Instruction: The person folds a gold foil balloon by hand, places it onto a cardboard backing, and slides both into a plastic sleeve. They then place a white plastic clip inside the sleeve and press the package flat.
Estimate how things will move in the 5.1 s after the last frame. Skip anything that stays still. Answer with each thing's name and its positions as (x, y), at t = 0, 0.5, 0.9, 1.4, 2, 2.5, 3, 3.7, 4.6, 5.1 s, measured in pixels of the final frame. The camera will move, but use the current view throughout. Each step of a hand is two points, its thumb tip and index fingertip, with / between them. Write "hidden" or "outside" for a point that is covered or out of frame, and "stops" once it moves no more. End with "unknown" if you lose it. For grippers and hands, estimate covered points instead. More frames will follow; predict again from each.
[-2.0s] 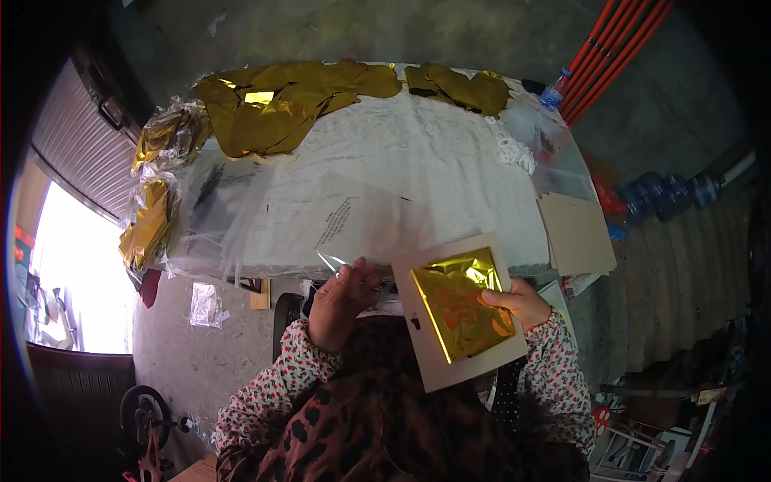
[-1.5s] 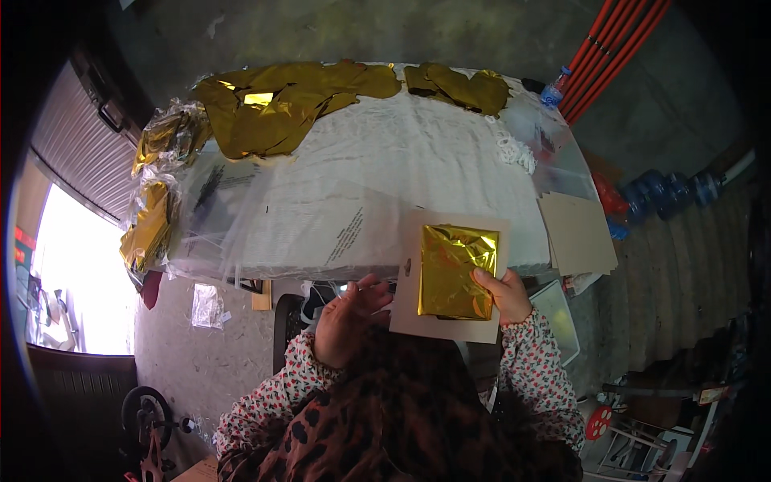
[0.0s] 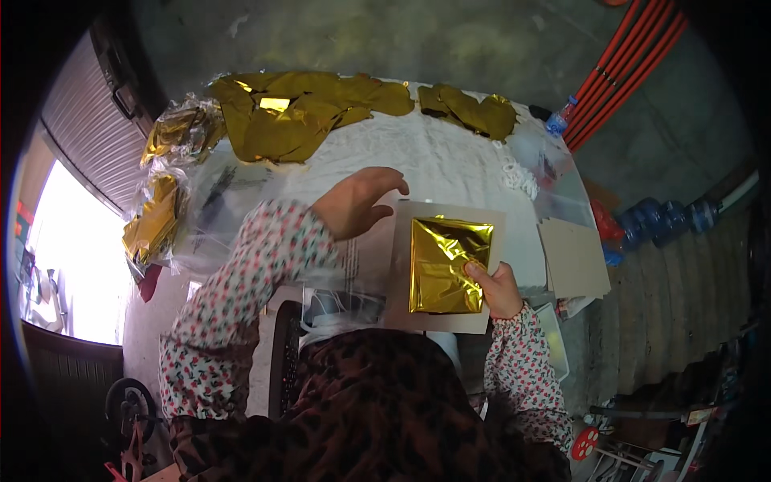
folded gold foil balloon: (449, 265) (446, 258) (446, 251) (441, 249) (438, 252) (432, 279) (415, 287) (407, 291) stops
cardboard backing: (445, 268) (443, 261) (443, 254) (438, 252) (434, 256) (426, 280) (410, 290) stops
clear plastic sleeve with printed warning: (367, 259) (368, 270) (374, 279) (378, 285) (381, 286) (370, 284) (353, 280) (342, 285) (335, 286) (342, 294)
left hand: (396, 214)/(406, 194) (390, 228)/(405, 222) (386, 226)/(393, 222) (400, 281)/(414, 272) (411, 293)/(423, 289) (399, 301)/(423, 286) (370, 289)/(395, 219) (355, 291)/(393, 224) (358, 242)/(382, 216) (362, 241)/(378, 235)
right hand: (471, 266)/(464, 259) (462, 250)/(453, 245) (459, 241)/(450, 238) (451, 240)/(445, 239) (448, 247)/(444, 245) (444, 277)/(437, 268) (433, 287)/(423, 278) (422, 290)/(415, 283) stops

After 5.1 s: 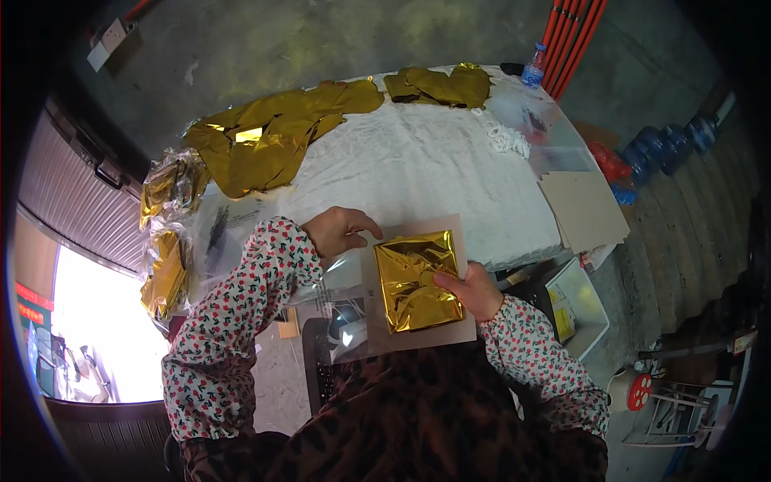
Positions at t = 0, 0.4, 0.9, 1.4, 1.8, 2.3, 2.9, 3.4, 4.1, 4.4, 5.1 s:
folded gold foil balloon: (419, 281) (422, 278) (426, 273) (420, 205) (412, 229) (397, 239) (394, 270) (404, 266) (392, 263) (393, 265) (393, 252)
cardboard backing: (417, 284) (420, 283) (425, 277) (415, 212) (409, 232) (397, 238) (397, 263) (402, 264) (388, 263) (390, 268) (391, 256)
clear plastic sleeve with printed warning: (355, 301) (353, 300) (361, 300) (355, 221) (337, 225) (352, 221) (368, 232) (381, 234) (372, 238) (378, 244) (380, 236)
left hand: (361, 245)/(376, 234) (362, 243)/(366, 240) (377, 244)/(381, 238) (379, 210)/(383, 186) (347, 281)/(363, 262) (373, 278)/(375, 256) (361, 295)/(363, 271) (362, 296)/(369, 282) (350, 284)/(341, 273) (348, 288)/(337, 277) (363, 295)/(351, 282)
right hand: (435, 277)/(427, 272) (438, 275)/(431, 269) (442, 265)/(434, 260) (433, 201)/(428, 200) (432, 233)/(427, 223) (419, 245)/(412, 242) (458, 253)/(440, 246) (451, 263)/(445, 264) (440, 264)/(433, 269) (442, 264)/(432, 272) (478, 248)/(481, 228)

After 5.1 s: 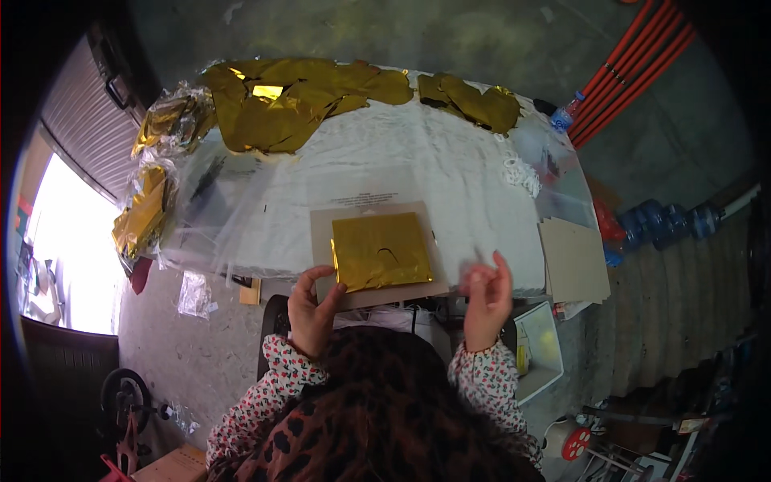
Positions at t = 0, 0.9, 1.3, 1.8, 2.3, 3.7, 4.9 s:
left hand: (339, 286)/(330, 270) (356, 318)/(339, 259) (343, 330)/(343, 257) (351, 283)/(350, 261) (339, 309)/(340, 259) (344, 329)/(347, 269) (361, 319)/(352, 277)
right hand: (467, 270)/(475, 252) (398, 254)/(411, 216) unknown

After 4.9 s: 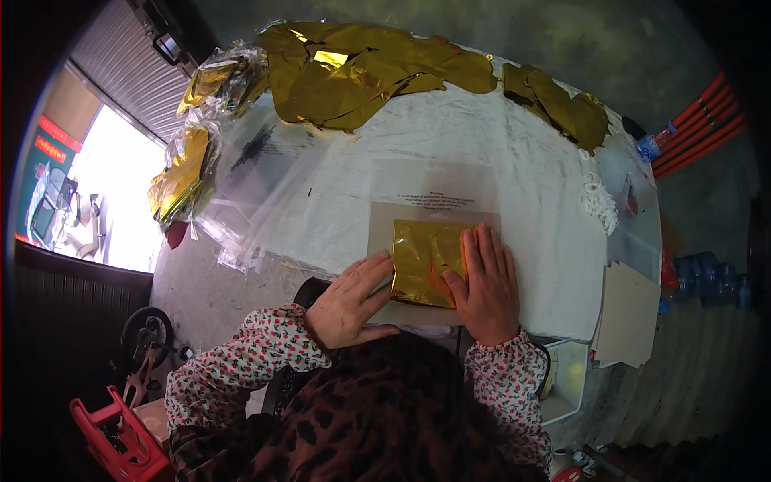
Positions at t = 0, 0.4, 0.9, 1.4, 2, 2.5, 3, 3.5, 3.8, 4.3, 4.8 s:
left hand: (392, 330)/(393, 284) (390, 325)/(395, 278) (385, 325)/(395, 284) (385, 317)/(399, 284) (380, 307)/(393, 286) (388, 319)/(400, 274) (395, 306)/(405, 262) (390, 305)/(398, 270) (388, 310)/(392, 271) (392, 302)/(393, 266) (407, 307)/(409, 235)

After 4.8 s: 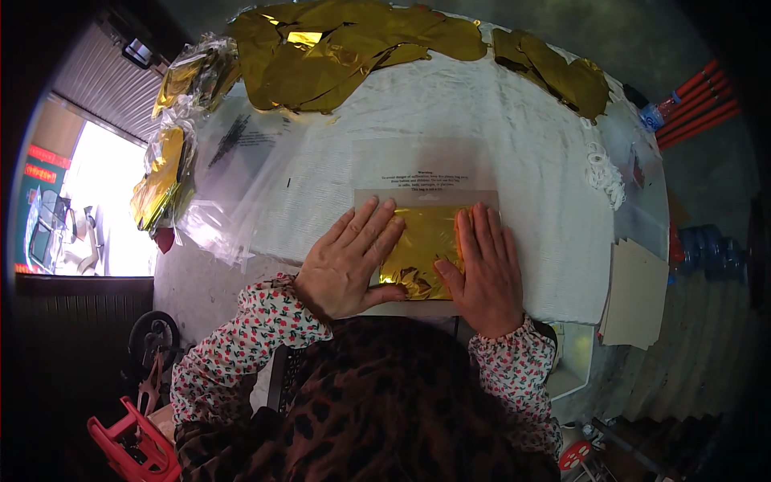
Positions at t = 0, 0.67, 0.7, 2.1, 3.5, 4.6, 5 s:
folded gold foil balloon: (425, 253) (425, 253) (425, 253) (442, 245) (436, 254) (435, 238) (437, 249)
clear plastic sleeve with printed warning: (425, 221) (425, 221) (425, 221) (432, 216) (435, 225) (435, 229) (437, 246)
left hand: (402, 298)/(399, 220) (381, 290)/(370, 203) (393, 288)/(383, 201) (426, 290)/(420, 200) (374, 300)/(384, 247) (373, 299)/(375, 242) (371, 312)/(367, 255)

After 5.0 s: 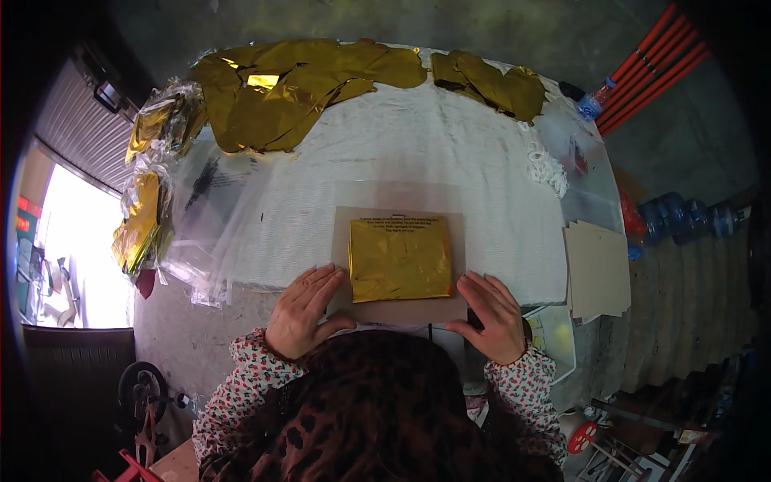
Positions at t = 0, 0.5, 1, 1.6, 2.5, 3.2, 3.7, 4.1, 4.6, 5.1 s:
folded gold foil balloon: (400, 259) (401, 259) (401, 258) (401, 247) (413, 241) (420, 244) stops
cardboard backing: (400, 265) (400, 258) (398, 248) (396, 240) (407, 234) stops
clear plastic sleeve with printed warning: (400, 257) (400, 258) (398, 253) (396, 245) (408, 238) stops
thin clear plastic straw: hidden hidden hidden hidden hidden hidden (596, 179) (566, 158) (540, 235) (454, 304)
left hand: (350, 326)/(340, 273) (354, 318)/(344, 258) (357, 307)/(350, 278) (364, 301)/(362, 287) (382, 248)/(387, 220) (387, 251)/(401, 208) (385, 254)/(398, 208) (386, 260)/(398, 214) (391, 255)/(396, 207) (396, 283)/(409, 213)
right hand: (450, 329)/(461, 280) (443, 311)/(463, 256) (449, 299)/(457, 281) (454, 283)/(459, 269) (441, 298)/(443, 274) (565, 175)/(565, 168) (604, 187)/(604, 186) (560, 164)/(570, 167) (553, 247)/(550, 238) (485, 314)/(487, 305)

